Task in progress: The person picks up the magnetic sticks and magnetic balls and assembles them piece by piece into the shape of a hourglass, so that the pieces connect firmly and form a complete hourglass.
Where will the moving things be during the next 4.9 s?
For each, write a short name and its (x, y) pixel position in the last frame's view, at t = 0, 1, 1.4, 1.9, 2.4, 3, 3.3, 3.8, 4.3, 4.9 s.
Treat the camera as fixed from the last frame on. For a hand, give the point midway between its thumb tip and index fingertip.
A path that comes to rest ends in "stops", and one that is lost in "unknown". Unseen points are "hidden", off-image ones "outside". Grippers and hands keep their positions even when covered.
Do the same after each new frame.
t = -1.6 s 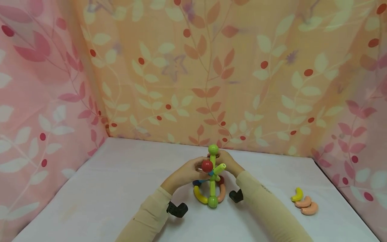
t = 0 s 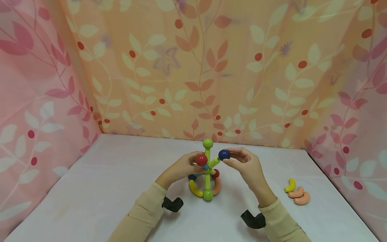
yellow curved magnetic stick: (291, 186) (291, 186) (291, 186) (291, 186) (291, 186) (291, 186) (293, 187) (293, 187) (269, 166) (236, 146)
right hand: (224, 155) (222, 157) (232, 152) (268, 157) (293, 166) (297, 178) (295, 182) (292, 182) (264, 160) (234, 139)

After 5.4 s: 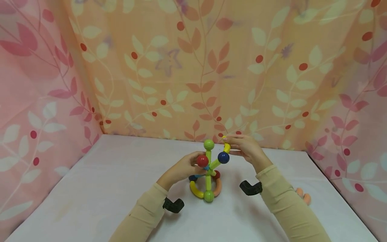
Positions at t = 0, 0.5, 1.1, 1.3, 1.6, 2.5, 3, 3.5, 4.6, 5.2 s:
dark blue magnetic ball: (223, 157) (223, 157) (225, 162) (226, 164) (225, 164) (226, 165) (226, 165) (227, 167) (228, 165) (232, 161)
right hand: (224, 138) (224, 140) (222, 143) (222, 144) (221, 144) (219, 146) (225, 151) (222, 180) (217, 183) (219, 178)

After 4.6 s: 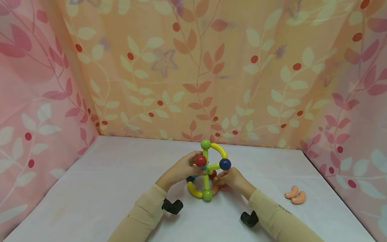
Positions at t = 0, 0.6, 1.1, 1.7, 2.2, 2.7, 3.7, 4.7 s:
dark blue magnetic ball: (225, 164) (229, 160) (229, 161) (227, 158) (226, 152) (224, 147) stops
yellow curved magnetic stick: (220, 149) (221, 147) (220, 147) (217, 147) (213, 144) (211, 144) stops
left hand: (206, 164) (208, 165) (208, 167) (207, 169) (207, 167) (208, 166) (203, 151) (202, 152)

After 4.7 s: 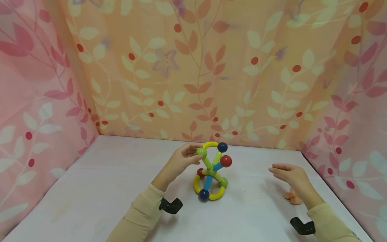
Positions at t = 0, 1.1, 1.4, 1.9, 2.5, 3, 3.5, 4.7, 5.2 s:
peach curved magnetic stick: (290, 195) (290, 194) (287, 191) (281, 189) (246, 154) (236, 152) (232, 154) stops
right hand: (270, 167) (292, 186) (288, 186) (280, 186) (243, 151) (236, 146) (231, 149) (234, 152) (226, 180)

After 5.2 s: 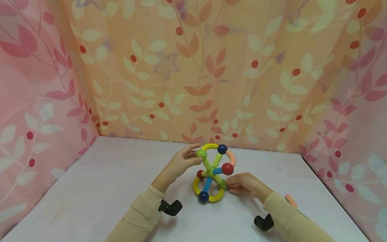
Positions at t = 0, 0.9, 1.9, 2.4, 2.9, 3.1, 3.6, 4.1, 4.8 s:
dark blue magnetic ball: (222, 149) (207, 145) (203, 144) stops
yellow curved magnetic stick: (209, 146) (200, 148) stops
peach curved magnetic stick: (232, 157) (220, 146) (216, 144) stops
peach curved magnetic stick: (291, 201) (291, 201) (291, 201) (292, 205) (275, 200) (257, 189) (229, 168) (226, 164) (220, 162)
right hand: (226, 182) (216, 171) (280, 185) (290, 201) (271, 196) (254, 186) (229, 164) (227, 160) (222, 158)

